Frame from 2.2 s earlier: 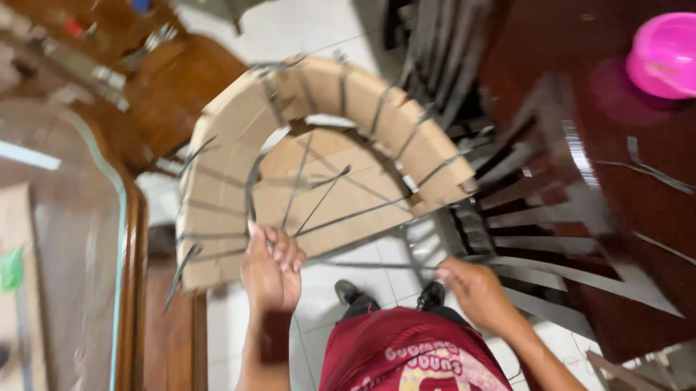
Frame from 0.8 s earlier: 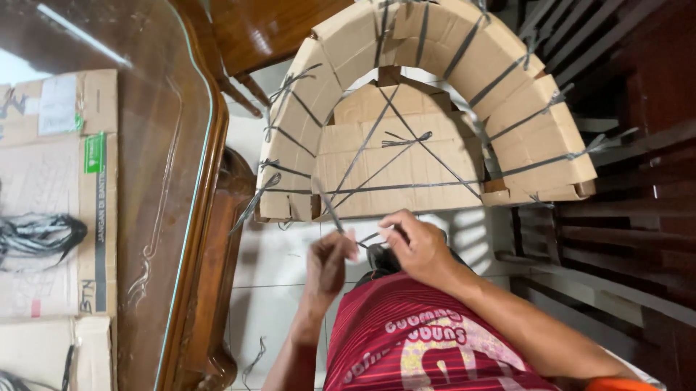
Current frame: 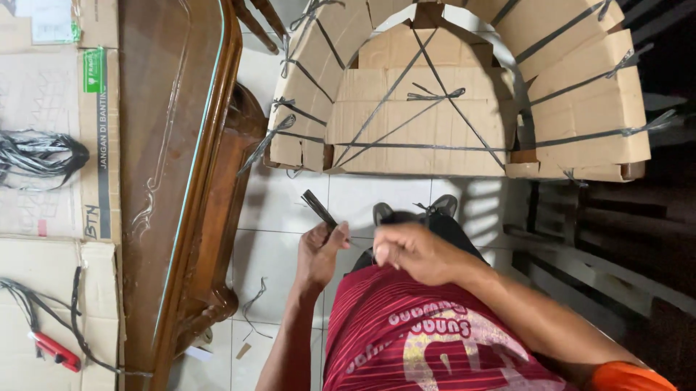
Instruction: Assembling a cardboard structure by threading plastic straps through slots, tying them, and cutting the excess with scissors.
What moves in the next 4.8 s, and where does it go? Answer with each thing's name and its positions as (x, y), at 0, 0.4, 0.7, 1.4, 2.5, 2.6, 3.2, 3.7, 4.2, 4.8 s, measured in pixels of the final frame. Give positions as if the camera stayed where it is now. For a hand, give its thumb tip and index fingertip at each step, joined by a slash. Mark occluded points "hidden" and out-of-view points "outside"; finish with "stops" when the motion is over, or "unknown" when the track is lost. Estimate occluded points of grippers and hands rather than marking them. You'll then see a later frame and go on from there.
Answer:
black plastic strap: (324, 214) (332, 233) (335, 233) (454, 172) (456, 206) (441, 209) (431, 141) (401, 128) (389, 131) (384, 133)
left hand: (344, 223)/(347, 245) (336, 216)/(341, 238) (327, 224)/(334, 242) (354, 255)/(351, 254) (330, 245)/(320, 238) (318, 239)/(308, 228) (343, 182)/(320, 178) (321, 180)/(321, 176) (337, 165)/(314, 162) (338, 163)/(322, 155)
right hand: (380, 247)/(376, 262) (373, 274)/(374, 286) (385, 233)/(384, 244) (482, 195)/(472, 195) (459, 226)/(454, 223) (443, 225)/(438, 222) (432, 160)/(428, 159) (407, 152)/(410, 149) (402, 155)/(399, 151) (397, 157)/(395, 152)

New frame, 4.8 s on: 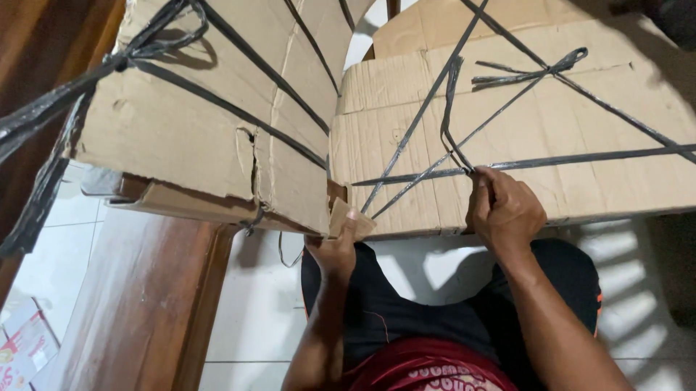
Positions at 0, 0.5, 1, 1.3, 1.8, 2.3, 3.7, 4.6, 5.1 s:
black plastic strap: (447, 135) (445, 133) (445, 135) (441, 137) (332, 181) hidden (352, 245) (343, 248) (346, 256)
left hand: (360, 216)/(327, 205) (345, 205)/(301, 207) (344, 206)/(294, 212) (342, 205)/(300, 211) (349, 205)/(313, 200) (261, 199)/(275, 178) (348, 282)/(366, 285) (357, 290)/(361, 269) (341, 286)/(356, 266)
right hand: (483, 180)/(477, 170) (483, 179)/(476, 172) (484, 180)/(476, 171) (477, 183)/(472, 175) (344, 207)/(337, 183) (340, 210)/(334, 180) (371, 282)/(367, 264) (340, 276)/(354, 286) (362, 315)/(377, 322)

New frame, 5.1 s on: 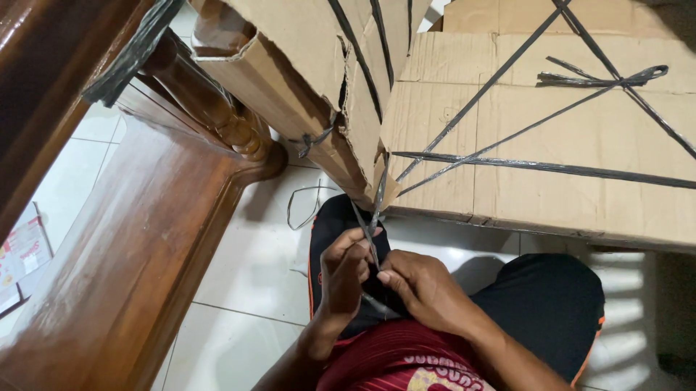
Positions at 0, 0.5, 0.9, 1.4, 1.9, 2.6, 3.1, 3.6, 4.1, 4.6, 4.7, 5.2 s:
black plastic strap: (376, 215) (379, 196) (379, 223) (385, 201) (388, 216) (415, 203) (431, 265) (446, 229) (469, 191) (484, 216) (491, 216) (503, 203)
left hand: (364, 243)/(381, 229) (370, 226)/(381, 237) (367, 229)/(378, 242) (376, 230)/(383, 248) (374, 232)/(382, 250) (360, 240)/(360, 240) (404, 228)/(398, 256) (425, 195)/(438, 199) (411, 153)/(428, 146) (453, 172)/(465, 163) (465, 164)/(475, 159) (484, 148)/(479, 139)
right hand: (381, 273)/(393, 284) (393, 230)/(373, 215) (386, 228)/(377, 209) (378, 209)/(374, 212) (390, 211)/(387, 216) (433, 233)/(428, 227) (480, 272)/(473, 265) (472, 262)/(445, 256) (523, 242)/(506, 249) (520, 263)/(510, 275) (523, 267)/(506, 280) (533, 269)/(528, 266)

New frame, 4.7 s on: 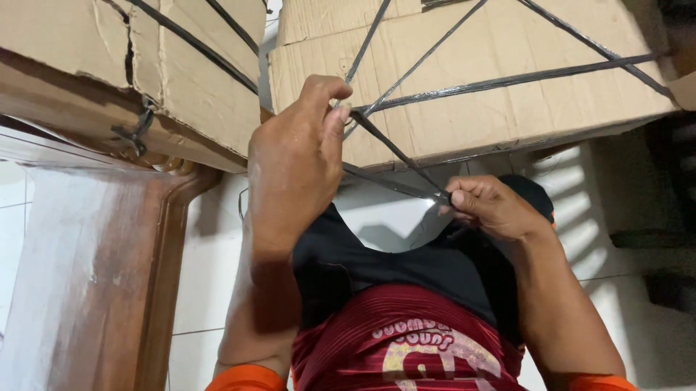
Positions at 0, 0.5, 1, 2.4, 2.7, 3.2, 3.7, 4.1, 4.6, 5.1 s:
black plastic strap: (400, 155) (411, 139) (378, 125) (253, 135) (251, 178) (308, 201) (294, 192) (299, 188) (301, 206) (303, 188)
left hand: (339, 108)/(345, 100) (348, 84)/(337, 76) (315, 227)/(317, 232) (250, 145)/(248, 151) (228, 222)/(246, 227) (318, 219)/(329, 216) (298, 223)/(314, 214) (312, 221)/(294, 205) (282, 198)/(298, 209) (300, 192)/(303, 206)
right hand: (454, 196)/(446, 213) (470, 195)/(466, 193) (478, 137)/(467, 146) (354, 101)/(361, 115) (337, 136)/(339, 157) (315, 224)/(321, 241) (293, 213)/(295, 196) (309, 191)/(306, 204) (316, 220)/(318, 236) (320, 184)/(313, 183)

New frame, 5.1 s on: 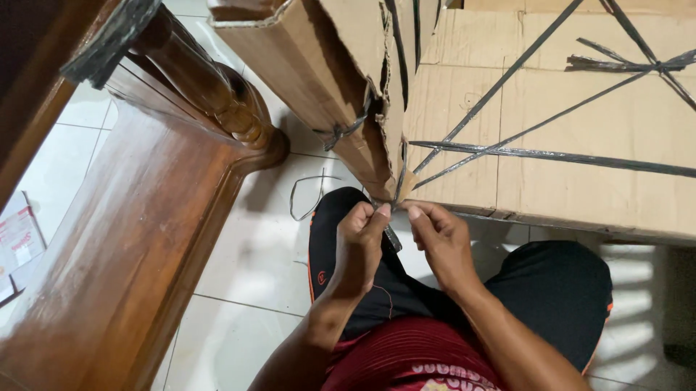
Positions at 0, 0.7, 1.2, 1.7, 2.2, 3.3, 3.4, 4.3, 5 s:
black plastic strap: (393, 209) (396, 202) (398, 203) (394, 207) (397, 202) (397, 199) (398, 196) (397, 195) (403, 198)
left hand: (388, 211)/(387, 225) (389, 210)/(387, 205) (384, 212)/(386, 209) (383, 213)/(385, 208) (383, 214)/(387, 207) (361, 198)/(366, 204) (362, 196)/(367, 203) (392, 205)/(395, 217) (408, 208)/(408, 205)
right hand: (414, 210)/(404, 206) (402, 205)/(403, 212) (405, 211)/(403, 217) (399, 211)/(398, 181) (401, 212)/(402, 191) (423, 219)/(415, 203) (432, 203)/(431, 181) (414, 205)/(412, 210) (416, 212)/(413, 214)

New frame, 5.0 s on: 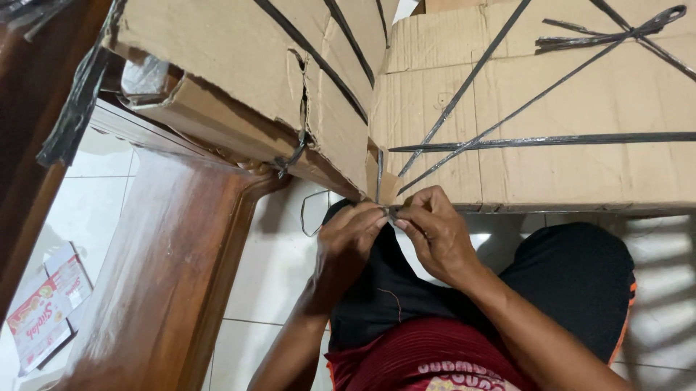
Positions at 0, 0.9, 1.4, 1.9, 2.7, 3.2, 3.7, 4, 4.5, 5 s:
black plastic strap: (384, 207) (379, 198) (377, 200) (375, 202) (371, 196) (371, 198) (366, 205) (367, 202) (367, 204) (376, 209)
left hand: (387, 217)/(387, 214) (382, 213)/(388, 214) (376, 209)/(376, 203) (373, 206)/(361, 208) (366, 218)/(357, 205) (363, 213)/(354, 211) (367, 214)/(357, 210) (369, 216)/(378, 211) (372, 216)/(374, 214) (369, 217)/(372, 216)
right hand: (401, 219)/(398, 221) (381, 206)/(380, 206) (387, 207)/(380, 199) (379, 209)/(382, 210) (373, 213)/(365, 208) (367, 212)/(367, 209) (375, 209)/(376, 210) (377, 208)/(374, 208) (378, 210)/(373, 208) (387, 204)/(389, 205)

